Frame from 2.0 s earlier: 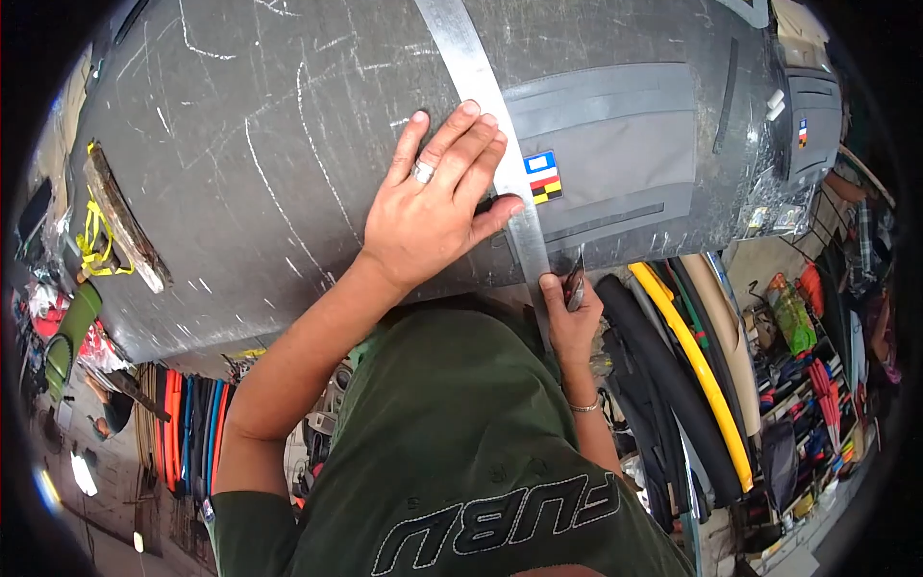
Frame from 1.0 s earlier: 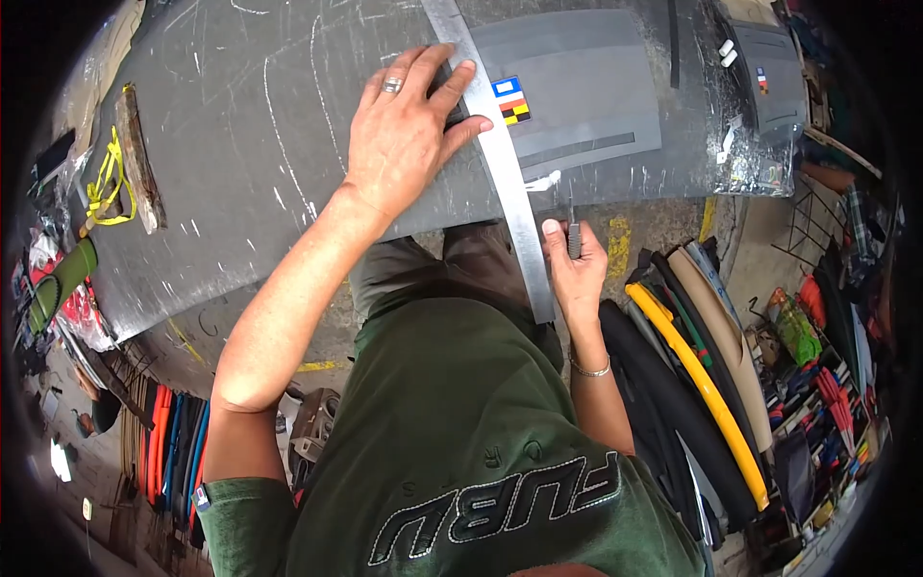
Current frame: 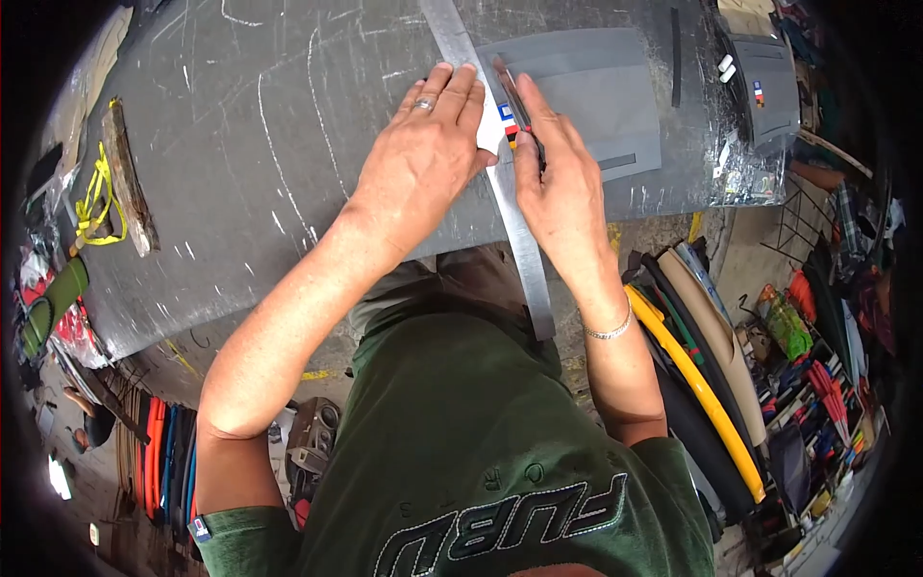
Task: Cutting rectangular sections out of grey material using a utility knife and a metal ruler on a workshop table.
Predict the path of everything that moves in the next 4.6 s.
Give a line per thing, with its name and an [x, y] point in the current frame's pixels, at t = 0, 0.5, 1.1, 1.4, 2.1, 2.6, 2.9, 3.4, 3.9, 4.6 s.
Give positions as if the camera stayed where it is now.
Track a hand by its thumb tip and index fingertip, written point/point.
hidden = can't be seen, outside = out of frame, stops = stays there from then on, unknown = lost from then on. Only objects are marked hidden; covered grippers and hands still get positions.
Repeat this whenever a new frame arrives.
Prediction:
utility knife with red end: [522, 118] [572, 144] [523, 123] [516, 118] [514, 117] [512, 114] [510, 109] [510, 110] [510, 113] [726, 86]
left hand: [493, 156]/[482, 86] [496, 169]/[483, 99] [493, 168]/[483, 106] [491, 163]/[485, 93] stops
right hand: [530, 140]/[530, 81] [568, 161]/[591, 112] [537, 153]/[532, 94] [536, 152]/[529, 87] [534, 151]/[522, 89] [535, 149]/[522, 86] [533, 146]/[520, 83] [536, 143]/[519, 78] [536, 152]/[521, 85] [834, 190]/[677, 15]

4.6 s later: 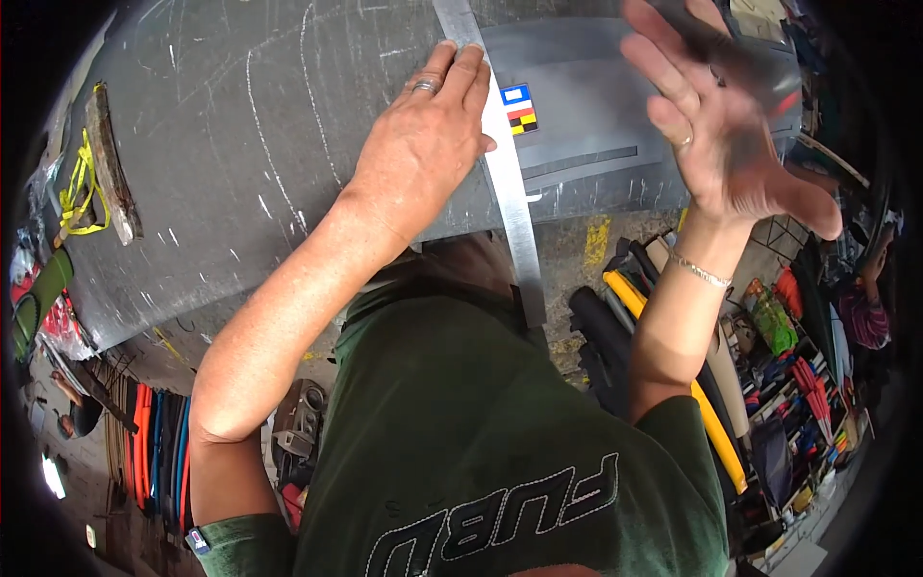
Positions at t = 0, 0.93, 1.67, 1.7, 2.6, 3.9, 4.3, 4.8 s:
long metal ruler: [469, 40] [467, 41] hidden hidden [474, 50] [482, 60] [455, 43] [338, 14]
utility knife with red end: [743, 89] [495, 19] [486, 32] [485, 32] [488, 39] hidden [632, 70] [472, 230]
right hand: [843, 208]/[694, 11] outside outside outside outside outside [582, 64]/[601, 84] [469, 233]/[498, 205]

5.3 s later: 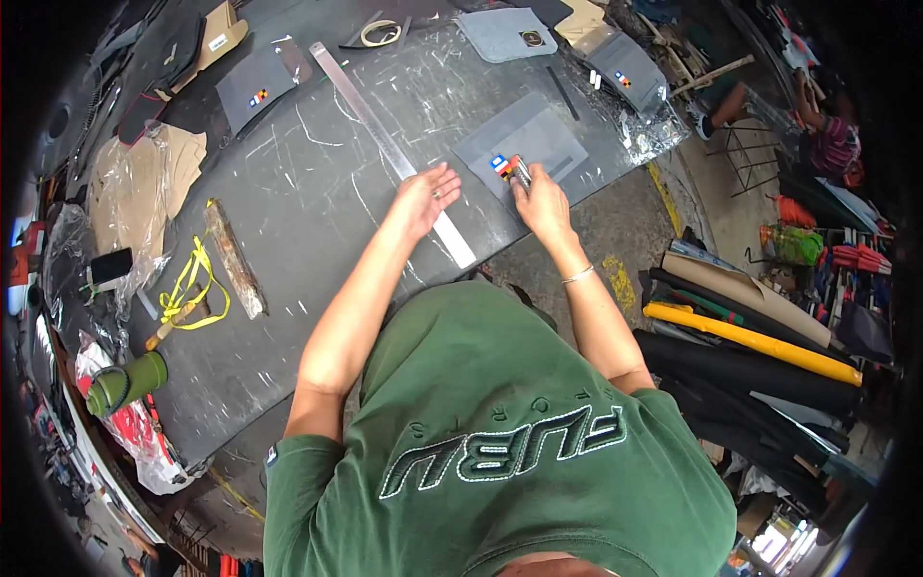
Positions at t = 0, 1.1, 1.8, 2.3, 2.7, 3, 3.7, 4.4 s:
utility knife with red end: [521, 176] [569, 141] stops
grey slotted panel with coloured flag badge: [522, 146] [430, 212] [386, 225] [389, 213] [386, 218] [385, 219] [380, 217] [395, 222]
thin grey offcut strip: hidden hidden [609, 136] [532, 270] [531, 274] [519, 285] hidden hidden
left hand: [448, 162]/[453, 167] [372, 175]/[385, 170] [353, 169]/[339, 150] [342, 239]/[321, 222] [329, 263]/[315, 248] [316, 264]/[301, 249] [329, 250]/[310, 235] [360, 267]/[330, 254]
right hand: [519, 183]/[532, 177] [403, 181]/[399, 166] [645, 112]/[642, 113] [529, 234]/[530, 229] [518, 240]/[522, 235] [502, 255]/[505, 247] [506, 247]/[503, 243] [512, 133]/[505, 132]

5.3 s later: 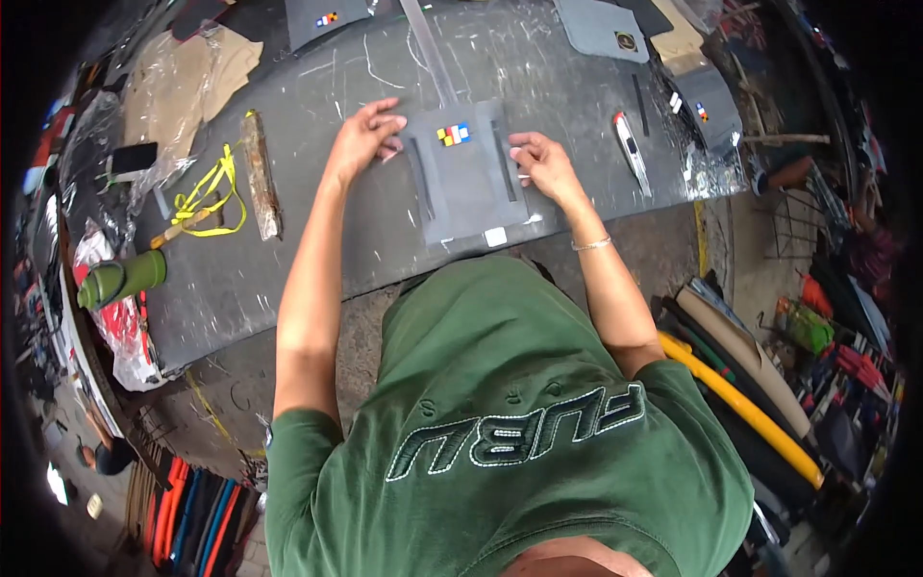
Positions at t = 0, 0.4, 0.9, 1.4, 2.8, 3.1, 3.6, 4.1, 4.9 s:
long metal ruler: [441, 79] [441, 79] [441, 79] [441, 79] [441, 79] [441, 79] [441, 79] [441, 79] [455, 118]
grey slotted panel with coloured flag badge: [464, 172] [471, 168] [479, 133] [467, 180] [483, 184] [482, 185] [482, 183] [495, 181] [539, 158]
left hand: [408, 120]/[401, 103] [409, 119]/[405, 106] [469, 87]/[470, 73] [410, 197]/[414, 202] [414, 182]/[407, 170] [412, 181]/[412, 171] [424, 183]/[425, 171] [434, 190]/[435, 171] [486, 185]/[469, 166]
right hand: [515, 153]/[513, 139] [531, 160]/[538, 146] [594, 94]/[619, 60] [539, 228]/[543, 229] [528, 236]/[539, 236] [537, 215]/[536, 219] [537, 214]/[537, 211] [550, 210]/[556, 201] [630, 171]/[641, 156]

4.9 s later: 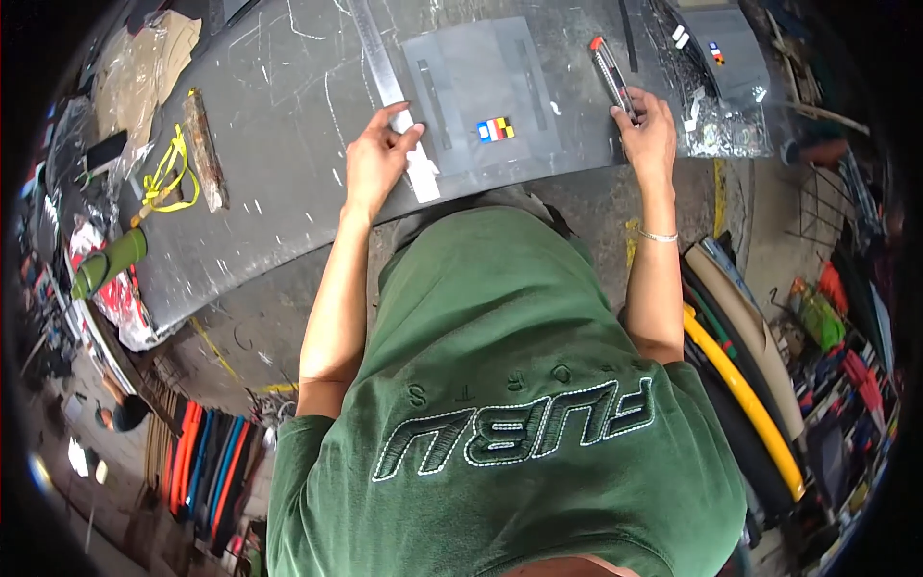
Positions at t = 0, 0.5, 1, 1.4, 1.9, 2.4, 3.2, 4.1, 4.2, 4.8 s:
long metal ruler: [378, 61] [388, 69] [385, 79] [388, 89] stops
left hand: [426, 129]/[409, 109] [416, 141]/[404, 143] [429, 158]/[410, 153] [440, 144]/[417, 106] [448, 168]/[419, 110] [448, 174]/[417, 109] [437, 155]/[448, 134] [435, 154]/[401, 101] [435, 153]/[399, 100] [422, 145]/[391, 101]
right hand: [617, 110]/[632, 93] [574, 166]/[562, 173] [578, 150]/[567, 154] [576, 136]/[587, 129] [583, 138]/[585, 131] stops

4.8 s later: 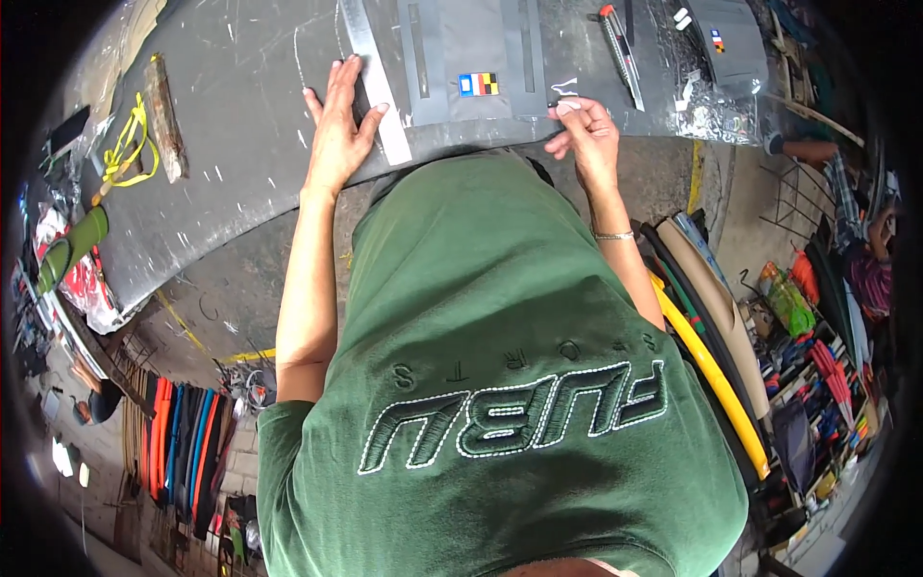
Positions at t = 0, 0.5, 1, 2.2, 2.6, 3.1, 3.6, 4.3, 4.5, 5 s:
utility knife with red end: [622, 55] [622, 55] [622, 55] [610, 39] [611, 35] [644, 40] [776, 84] stops
grey slotted panel with coloured flag badge: [473, 52] [473, 52] [473, 52] [472, 49] [470, 51] outside hidden hidden hidden hidden
left hand: [394, 106]/[364, 59] [392, 104]/[367, 57] [382, 99]/[363, 58] [462, 31]/outside [471, 3]/outside unknown
right hand: [567, 108]/[566, 102] [595, 102]/[594, 105] [588, 93]/[595, 91] [606, 61]/[627, 49] [606, 59]/[626, 46] [657, 27]/outside unknown

